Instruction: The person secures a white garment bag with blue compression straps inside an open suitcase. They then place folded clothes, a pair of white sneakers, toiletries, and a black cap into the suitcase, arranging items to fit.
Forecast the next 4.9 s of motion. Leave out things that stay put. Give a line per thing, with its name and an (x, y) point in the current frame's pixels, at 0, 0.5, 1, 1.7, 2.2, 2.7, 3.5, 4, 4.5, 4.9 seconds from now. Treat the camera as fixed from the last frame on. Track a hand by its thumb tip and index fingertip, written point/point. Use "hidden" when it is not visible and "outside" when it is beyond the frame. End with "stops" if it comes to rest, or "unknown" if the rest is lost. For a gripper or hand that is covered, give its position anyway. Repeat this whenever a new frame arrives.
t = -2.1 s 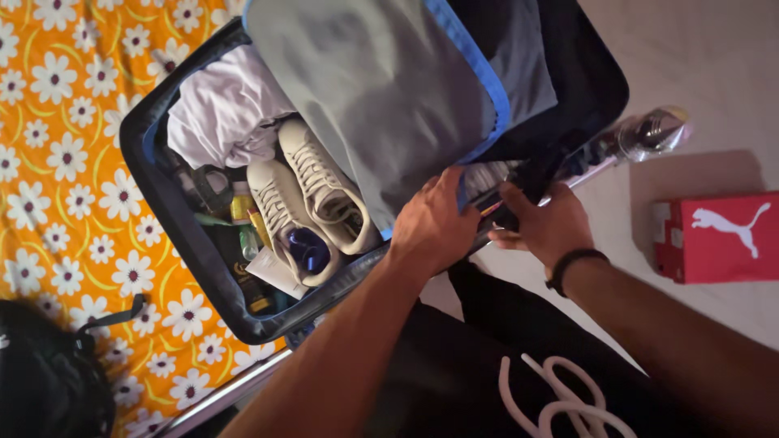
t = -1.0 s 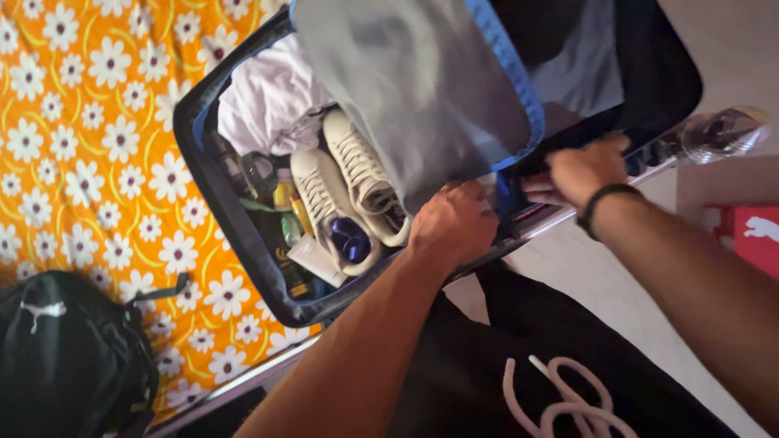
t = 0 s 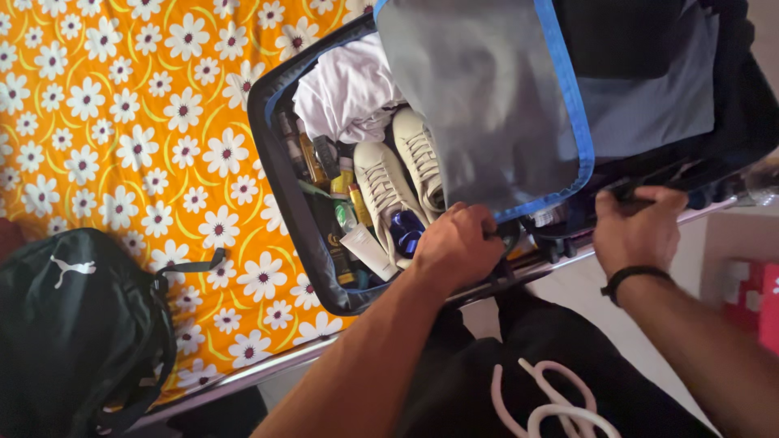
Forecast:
small dark rounded container: (326, 156) (326, 156) (324, 156) (376, 149) (569, 175) (778, 115) (735, 90) hidden hidden hidden
left hand: (493, 241)/(489, 228) (417, 245)/(409, 246) (335, 169)/(317, 173) (343, 144)/(365, 153) (528, 195)/(528, 197) outside (736, 170)/(724, 162) (727, 197)/(714, 195) (690, 219)/(673, 216) (605, 199)/(601, 207)
right hand: (602, 199)/(640, 197) (447, 260)/(443, 248) (407, 228)/(405, 223) (424, 193)/(438, 118) (571, 165)/(556, 155) outside/(767, 93) (762, 86)/(768, 82) (754, 83)/(740, 85) (741, 101)/(751, 80) (678, 198)/(666, 189)

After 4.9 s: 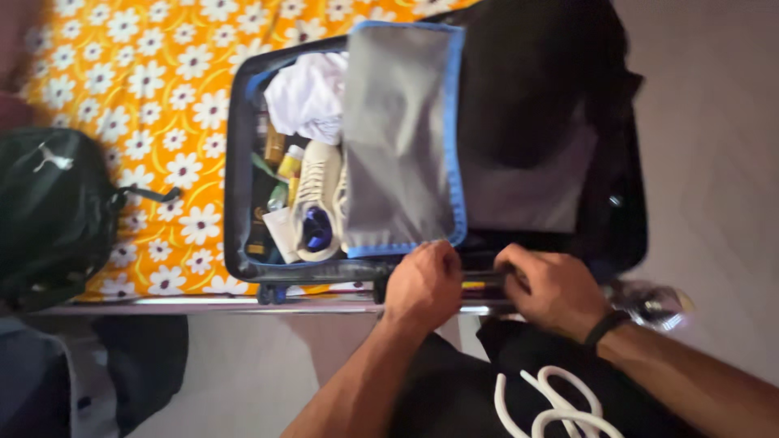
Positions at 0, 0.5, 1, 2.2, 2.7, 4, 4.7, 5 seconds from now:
white garment with black stripes: (307, 97) (307, 97) (307, 97) (335, 82) (317, 87) stops
left hand: (453, 257)/(451, 263) (284, 199)/(284, 201) (274, 171)/(276, 166) (326, 110)/(312, 91) (290, 109)/(279, 108) (272, 107)/(270, 116) (285, 119)/(294, 119) (277, 111)/(280, 125)
right hand: (504, 278)/(500, 267) (352, 240)/(352, 234) (323, 228)/(325, 222) (299, 161)/(301, 160) (305, 168)/(310, 170) (320, 174)/(324, 176) stops

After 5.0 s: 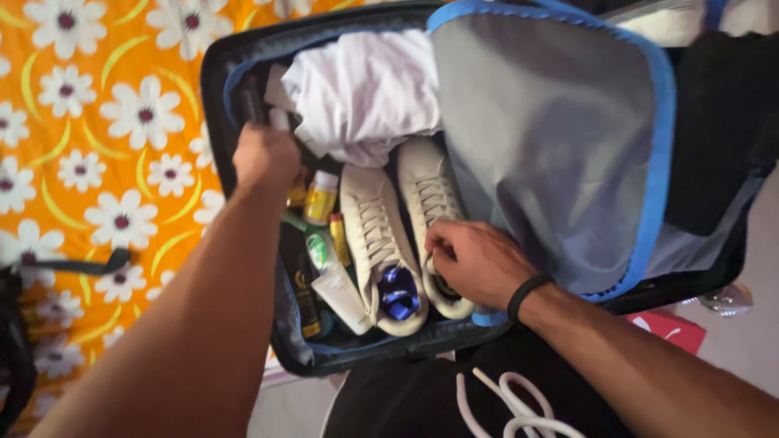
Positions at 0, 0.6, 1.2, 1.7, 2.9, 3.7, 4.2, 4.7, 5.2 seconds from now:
green-capped sanitizer bottle: (320, 252) (320, 252) (320, 252) hidden hidden (271, 111) stops
left hand: (277, 121)/(280, 138) (264, 146)/(231, 108) (312, 273)/(301, 279) (339, 241)/(306, 252) (318, 215)/(291, 237) (285, 130)/(261, 141) (288, 193)/(266, 212) (317, 232)/(288, 226) (311, 215)/(290, 214)
right hand: (438, 251)/(434, 246) (369, 203)/(366, 189) (421, 259)/(410, 248) (443, 308)/(439, 304) (433, 282)/(429, 275) stops

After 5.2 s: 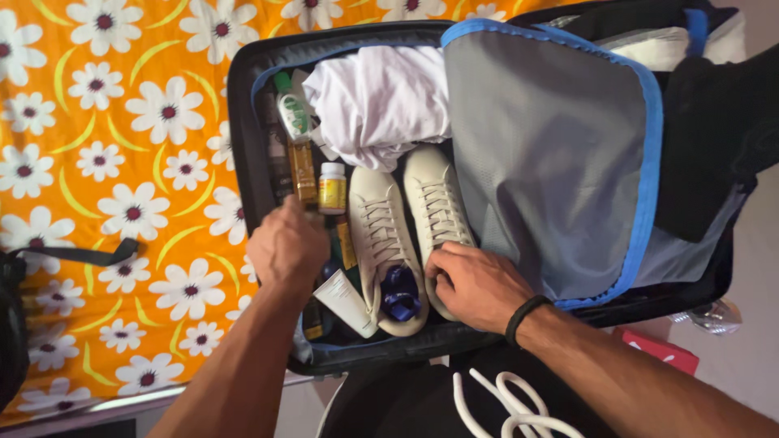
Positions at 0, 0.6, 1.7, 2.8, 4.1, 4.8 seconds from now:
small dark green bottle: (312, 217) (260, 146) (282, 155) stops
slim yellow tube with red cap: (346, 243) (346, 243) (344, 227) (311, 165) (318, 166) (318, 166)
white squeeze tube: (344, 303) (344, 303) (344, 303) (344, 303) (341, 308) (402, 285)
left hand: (321, 214)/(300, 213) (284, 154)/(247, 152) (348, 229)/(328, 247) (327, 175)/(296, 186) (337, 271)/(317, 267) (337, 282)/(324, 283)
right hand: (441, 283)/(436, 277) (446, 285)/(441, 280) (444, 285)/(440, 278) (449, 285)/(443, 280) (419, 315)/(413, 300) (411, 283)/(425, 301)

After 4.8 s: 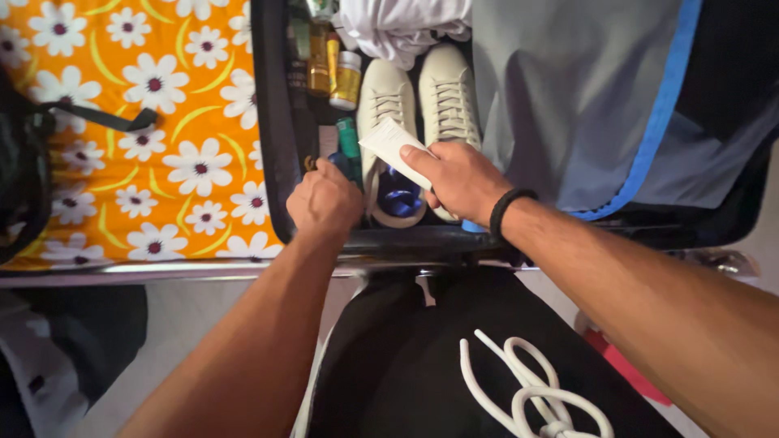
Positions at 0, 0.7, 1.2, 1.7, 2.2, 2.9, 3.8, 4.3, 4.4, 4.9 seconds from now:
white squeeze tube: (397, 151) (353, 69) (303, 62) (283, 41) (280, 30) (282, 22) stops
small dark blue container: (340, 163) (340, 163) (340, 163) (340, 163) (340, 163) hidden hidden (330, 150) (328, 155) (334, 167)
left hand: (338, 171)/(326, 174) (347, 87)/(356, 102) (296, 113)/(293, 118) (283, 108)/(275, 110) (292, 106)/(274, 87) (322, 152)/(298, 156) (313, 190)/(300, 178) (295, 187)/(291, 177) (294, 184)/(291, 173) (297, 176)/(295, 170)
right hand: (406, 153)/(420, 184) (367, 121)/(372, 114) (331, 96)/(336, 105) (295, 90)/(308, 84) (297, 79)/(298, 44) (349, 169)/(338, 151) (351, 201)/(344, 189) (327, 166)/(322, 128) (332, 176)/(316, 152) (346, 199)/(332, 186)

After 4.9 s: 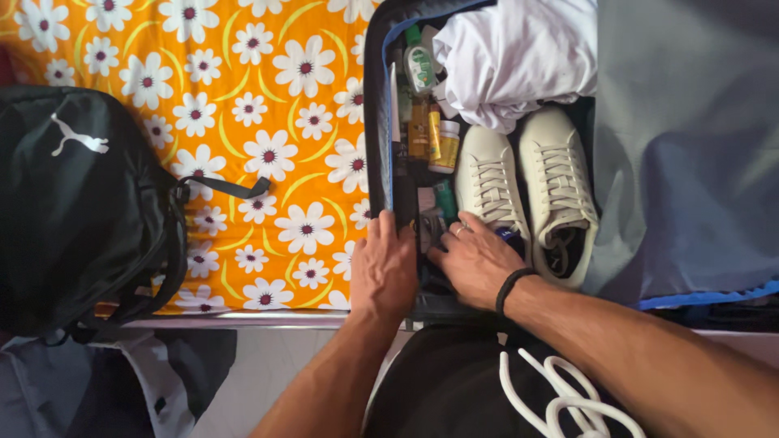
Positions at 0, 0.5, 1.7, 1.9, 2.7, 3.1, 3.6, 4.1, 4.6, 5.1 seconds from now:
white garment with black stripes: (516, 58) (516, 58) (516, 58) (516, 58) (518, 50) (568, 114) (579, 169) (565, 235) (514, 305) (501, 265)
left hand: (408, 250)/(405, 244) (418, 247)/(405, 237) (446, 210)/(435, 210) (477, 97)/(464, 118) (484, 22)/(490, 39) (492, 159)/(522, 137) (518, 245)/(519, 248) (460, 175)/(511, 155) (435, 268)/(494, 245) (434, 277)/(459, 270)
right hand: (453, 270)/(437, 255) (484, 272)/(469, 242) (544, 275)/(531, 253) (571, 283)/(561, 259) (576, 267)/(564, 252) (596, 184)/(560, 170) (587, 220)/(584, 180) (534, 345)/(535, 247) (534, 313)/(530, 266) (529, 267)/(545, 229)

